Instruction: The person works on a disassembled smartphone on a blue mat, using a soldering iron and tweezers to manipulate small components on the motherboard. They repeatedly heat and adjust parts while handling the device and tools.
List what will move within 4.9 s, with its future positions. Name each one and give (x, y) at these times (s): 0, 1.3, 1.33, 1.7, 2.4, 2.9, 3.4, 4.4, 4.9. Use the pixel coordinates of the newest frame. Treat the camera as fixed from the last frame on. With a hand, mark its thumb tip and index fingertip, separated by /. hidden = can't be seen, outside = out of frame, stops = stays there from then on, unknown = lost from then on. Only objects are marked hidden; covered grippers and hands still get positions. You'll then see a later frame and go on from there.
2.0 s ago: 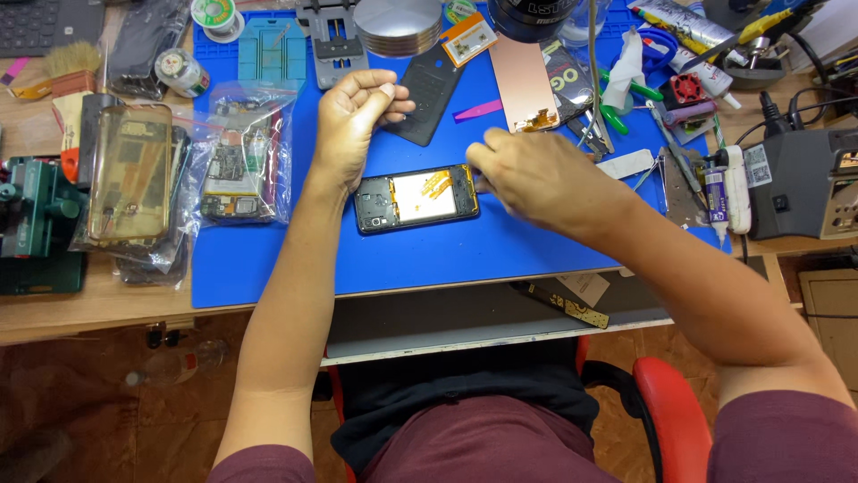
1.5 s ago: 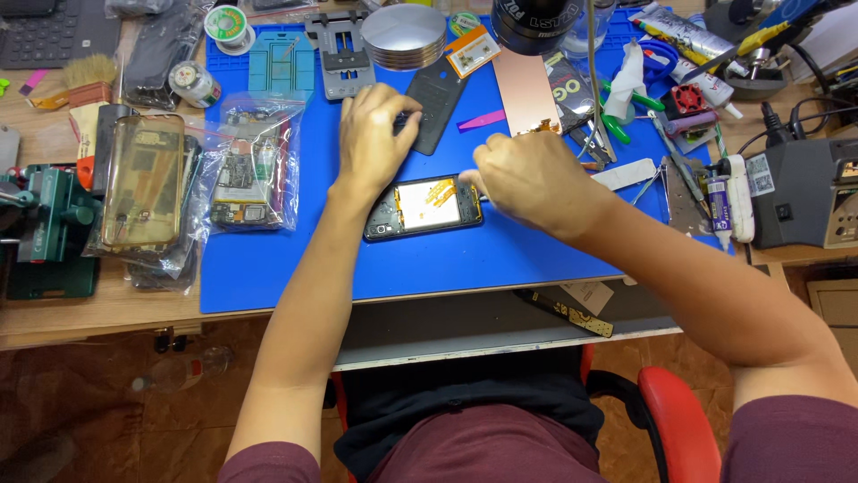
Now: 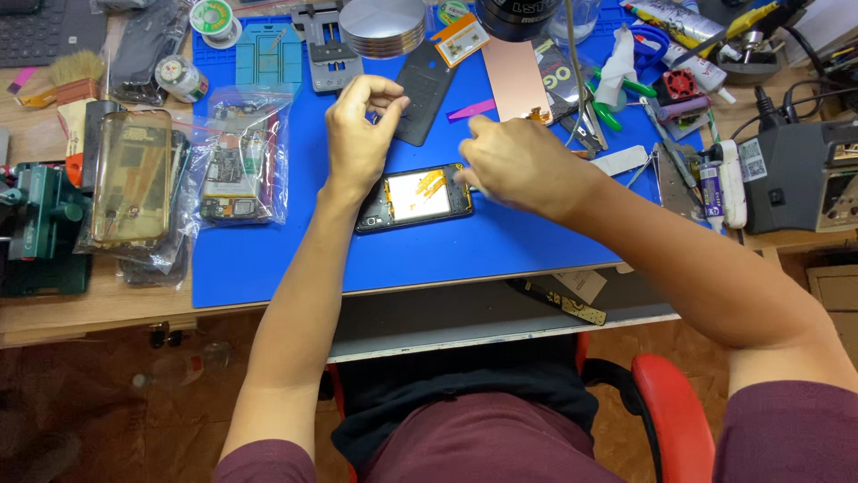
gray precision screwdriver: (460, 174) (478, 166) (476, 168) (498, 155) (519, 160) (513, 166) (484, 174) (480, 191) (481, 190)
left hand: (403, 99)/(399, 94) (457, 207)/(461, 199) (457, 206)/(461, 198) (457, 201)/(460, 192) (463, 197)/(454, 185) (458, 195)/(448, 186) (444, 189)/(446, 171) (446, 209)/(454, 201) (450, 212)/(456, 206)
right hand: (458, 179)/(482, 163) (474, 187)/(485, 154) (473, 187)/(484, 154) (493, 168)/(521, 128) (520, 168)/(561, 130) (506, 179)/(555, 143) (483, 190)/(496, 145) (485, 197)/(482, 171) (483, 202)/(478, 173)

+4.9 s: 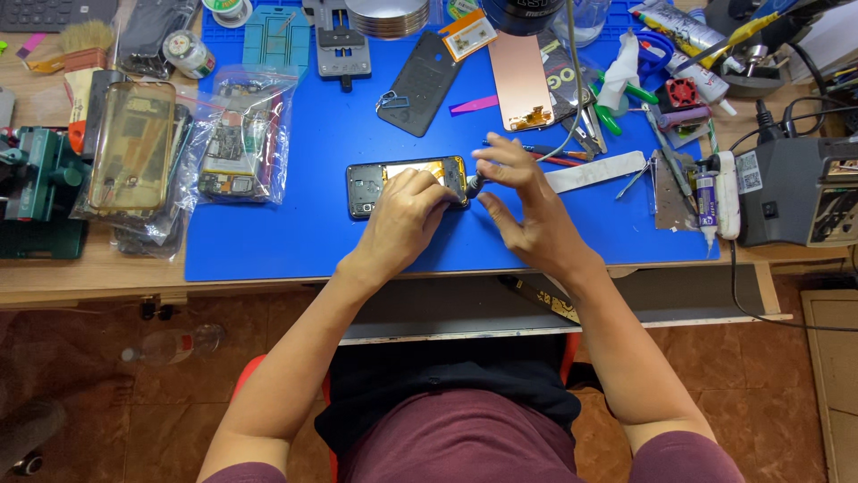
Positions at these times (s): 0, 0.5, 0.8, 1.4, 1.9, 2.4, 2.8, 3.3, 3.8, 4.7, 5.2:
gray precision screwdriver: (476, 181) (480, 177) (493, 182) (492, 181) (486, 181) (485, 184) (478, 180) (493, 158) (479, 155) (463, 143) (460, 150)
left hand: (445, 204)/(452, 198) (411, 114)/(415, 106) (425, 99)/(423, 94) (415, 101)/(413, 97) (434, 113)/(432, 116) (421, 178)/(433, 160) (435, 184)/(443, 170) (432, 176)/(443, 162) (427, 174)/(439, 158) (387, 154)/(394, 130) (374, 148)/(386, 132)
right hand: (477, 194)/(474, 164) (475, 192)/(484, 168) (484, 194)/(484, 164) (480, 195)/(489, 171) (479, 200)/(490, 173) (479, 200)/(489, 165) (473, 201)/(479, 155) (486, 173)/(540, 125) (476, 170)/(523, 124) (463, 161)/(475, 115) (457, 166)/(465, 132)

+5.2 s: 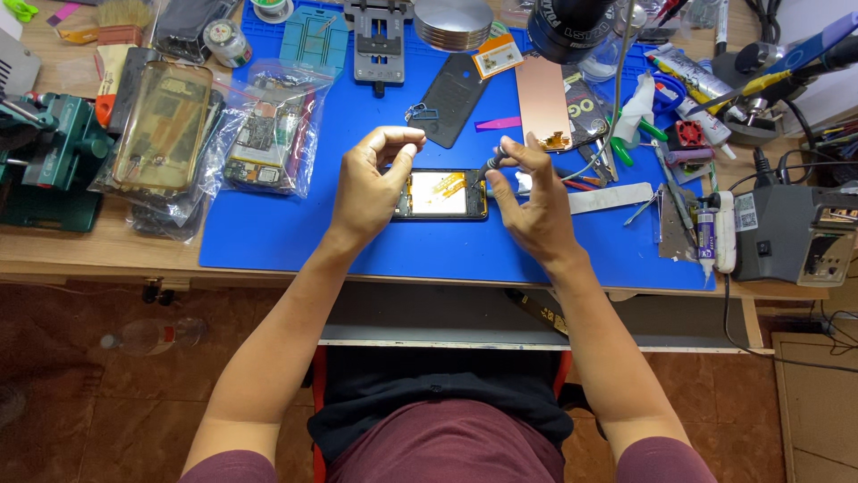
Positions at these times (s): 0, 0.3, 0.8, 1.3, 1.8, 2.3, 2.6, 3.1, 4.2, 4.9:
gray precision screwdriver: (495, 160) (489, 167) (497, 164) (498, 164) (503, 166) (493, 167) (490, 164) (515, 156) (501, 163) (491, 166)
left hand: (411, 150)/(424, 135) (409, 137)/(424, 124) (452, 103)/(452, 102) (465, 99)/(462, 99) (431, 105)/(436, 91) (423, 157)/(423, 135) (446, 175)/(443, 152) (466, 192)/(463, 168) (459, 180)/(455, 144) (409, 147)/(417, 134)
right hand: (489, 175)/(503, 143) (489, 176)/(493, 150) (500, 173)/(503, 145) (488, 181)/(507, 155) (492, 177)/(514, 158) (491, 177)/(503, 150) (486, 177)/(501, 152) (506, 170)/(547, 127) (493, 180)/(521, 138) (486, 188)/(506, 146)

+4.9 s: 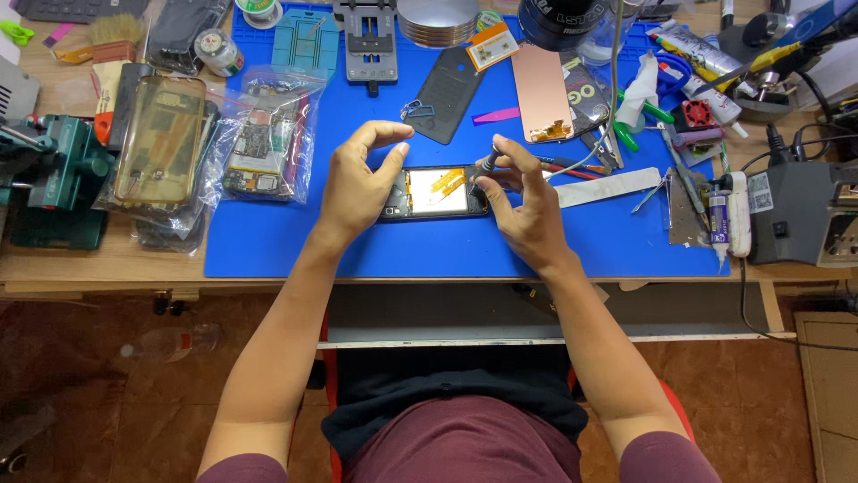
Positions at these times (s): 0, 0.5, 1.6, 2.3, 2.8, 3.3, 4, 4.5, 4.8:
gray precision screwdriver: (488, 161) (487, 172) (490, 166) (491, 173) (544, 153) (516, 154) (522, 153) (528, 152) (520, 156)
left hand: (404, 147)/(411, 133) (404, 146)/(412, 134) (435, 93)/(443, 87) (462, 109)/(456, 106) (458, 182)/(452, 163) (462, 187)/(457, 167) stops
right hand: (484, 184)/(501, 140) (491, 176)/(489, 152) (482, 178)/(492, 151) (479, 188)/(495, 160) (527, 170)/(583, 130) (505, 164)/(569, 123) (501, 171)/(555, 138) (518, 161)/(583, 121) (510, 168)/(569, 127)

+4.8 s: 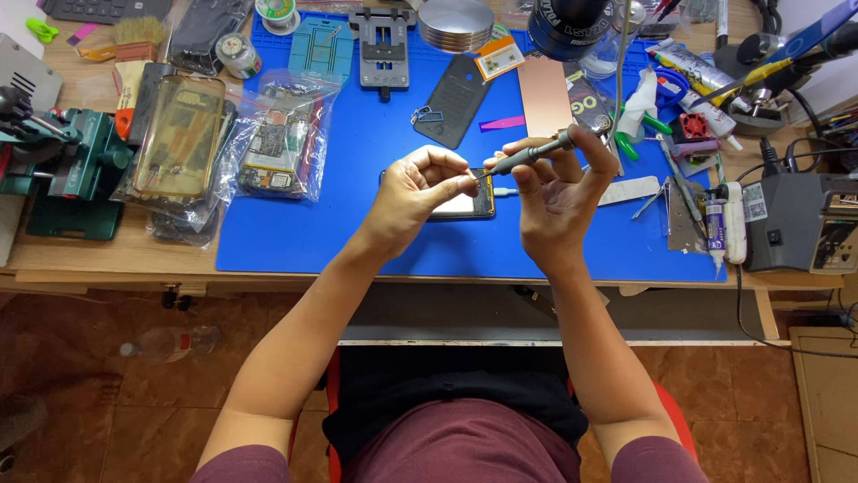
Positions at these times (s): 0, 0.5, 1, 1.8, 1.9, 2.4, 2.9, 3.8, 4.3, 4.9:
gray precision screwdriver: (528, 154) (536, 153) (536, 154) (518, 167) (513, 171) (495, 180) (492, 181) (498, 189) stops
left hand: (472, 179)/(468, 165) (477, 180)/(471, 167) (482, 186)/(474, 166) (461, 183)/(474, 161) (438, 168)/(457, 146) (389, 133)/(401, 113) (394, 133)/(402, 117) (421, 156)/(430, 141) (449, 197)/(458, 174) (456, 212)/(464, 187)
right hand: (519, 166)/(576, 127) (524, 164)/(588, 125) (524, 166)/(585, 126) (509, 182)/(552, 138) (506, 187)/(538, 144) (494, 197)/(508, 157) (487, 205)/(502, 162) (490, 198)/(502, 176) (490, 199)/(501, 174) (487, 197)/(496, 172)

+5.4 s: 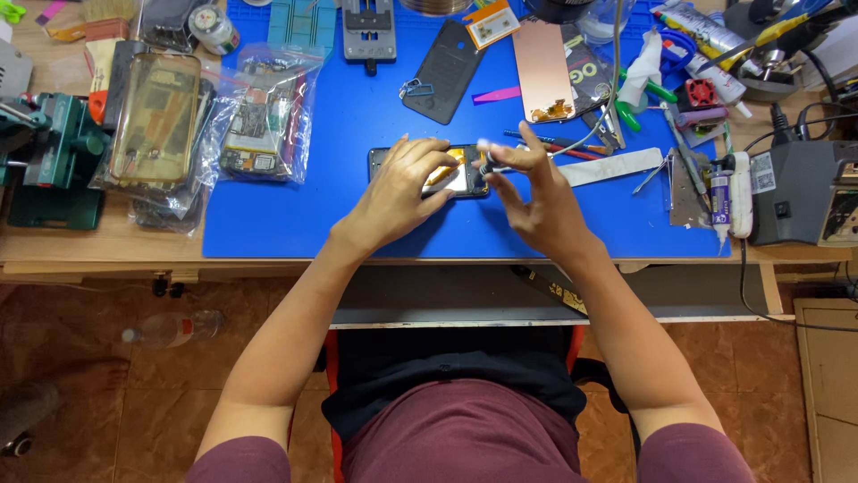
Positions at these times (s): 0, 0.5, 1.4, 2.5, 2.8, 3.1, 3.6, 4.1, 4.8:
gray precision screwdriver: (487, 166) (490, 169) (493, 163) (534, 126) (470, 112) (467, 104) (473, 92) stops
left hand: (451, 194)/(457, 166) (451, 196)/(456, 167) (452, 195)/(457, 175) (465, 192)/(474, 192) (470, 186)/(475, 183) (468, 179)/(469, 182) (469, 185)/(476, 169) (354, 142)/(354, 142) (332, 140)/(333, 138)
right hand: (490, 180)/(493, 154) (479, 186)/(497, 162) (475, 181)/(493, 162) (520, 135)/(543, 104) (486, 112)/(474, 108) (489, 99)/(475, 87) (481, 180)/(480, 176) (482, 181)/(472, 174) (468, 190)/(477, 189)

